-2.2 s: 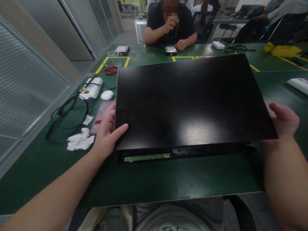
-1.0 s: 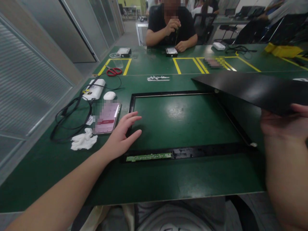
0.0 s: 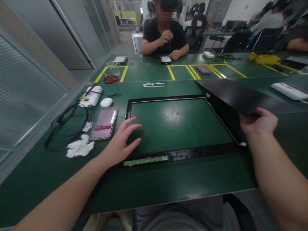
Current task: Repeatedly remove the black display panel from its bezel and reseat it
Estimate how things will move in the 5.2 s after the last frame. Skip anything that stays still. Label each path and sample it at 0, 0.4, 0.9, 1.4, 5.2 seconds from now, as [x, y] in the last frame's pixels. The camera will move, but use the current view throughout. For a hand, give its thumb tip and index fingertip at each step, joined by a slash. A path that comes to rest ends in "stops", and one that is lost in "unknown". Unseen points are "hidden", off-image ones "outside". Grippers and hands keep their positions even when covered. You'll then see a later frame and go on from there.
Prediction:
black display panel: [242, 96] [239, 98] [234, 98] [230, 97] [158, 128]
left hand: [139, 139]/[142, 127] [140, 139]/[142, 128] [141, 141]/[145, 133] [141, 142]/[146, 138] unknown
right hand: [254, 109]/[260, 103] [253, 113]/[257, 110] unknown

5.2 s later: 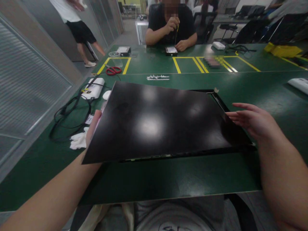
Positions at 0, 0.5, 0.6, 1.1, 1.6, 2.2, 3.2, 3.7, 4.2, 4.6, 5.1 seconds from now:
black display panel: [161, 123] [160, 124] [160, 125] [159, 118] [163, 117] [171, 119] [173, 118] [176, 119] [176, 117] stops
right hand: [235, 115]/[232, 106] [233, 115]/[231, 107] [233, 115]/[231, 108] [231, 115]/[229, 109] [233, 114]/[231, 108] [232, 114]/[232, 108] [230, 114]/[230, 111] [233, 113]/[234, 111] stops

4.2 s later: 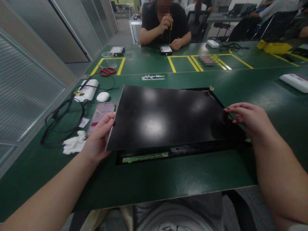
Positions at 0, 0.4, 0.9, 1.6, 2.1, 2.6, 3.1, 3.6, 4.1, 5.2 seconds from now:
left hand: [116, 123]/[119, 115] [118, 123]/[120, 116] [119, 123]/[121, 116] [119, 122]/[121, 116] [120, 122]/[120, 116] [121, 123]/[120, 116] [121, 122]/[121, 116] [122, 123]/[123, 115] [124, 122]/[124, 115] [127, 123]/[125, 117]
right hand: [228, 111]/[229, 109] [227, 110]/[228, 109] [227, 111]/[228, 109] [224, 111]/[225, 111] [225, 112]/[224, 112] [224, 112]/[223, 112] [224, 112]/[223, 112] [224, 113]/[222, 112] stops

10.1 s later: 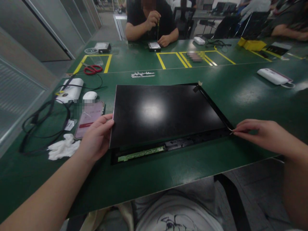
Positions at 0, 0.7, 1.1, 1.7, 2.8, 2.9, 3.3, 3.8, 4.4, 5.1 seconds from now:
right hand: [233, 134]/[234, 136] [232, 132]/[232, 133] [231, 131]/[231, 133] [233, 129]/[233, 131] [239, 130]/[232, 134] [240, 131]/[232, 135] [240, 131]/[232, 135] [229, 130]/[234, 133] [228, 131]/[237, 126] [232, 130]/[232, 125]

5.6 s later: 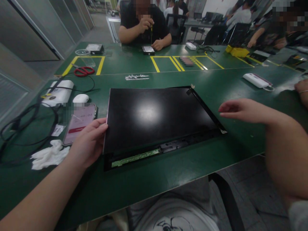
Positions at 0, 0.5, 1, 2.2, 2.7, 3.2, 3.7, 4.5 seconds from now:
black display panel: [156, 117] [159, 118] [160, 118] [158, 118] [160, 118] [160, 117] [164, 117] [165, 117]
left hand: [111, 129]/[111, 121] [115, 129]/[110, 122] [120, 130]/[112, 120] [119, 131]/[109, 120] [119, 131]/[110, 121] [119, 128]/[112, 121] [120, 133]/[117, 127] [120, 134]/[117, 129]
right hand: [218, 116]/[220, 115] [204, 111]/[202, 108] [203, 112]/[202, 110] [204, 112]/[201, 110] [203, 112]/[201, 110] [204, 112]/[202, 110] [205, 112]/[204, 109] [205, 114]/[204, 108]

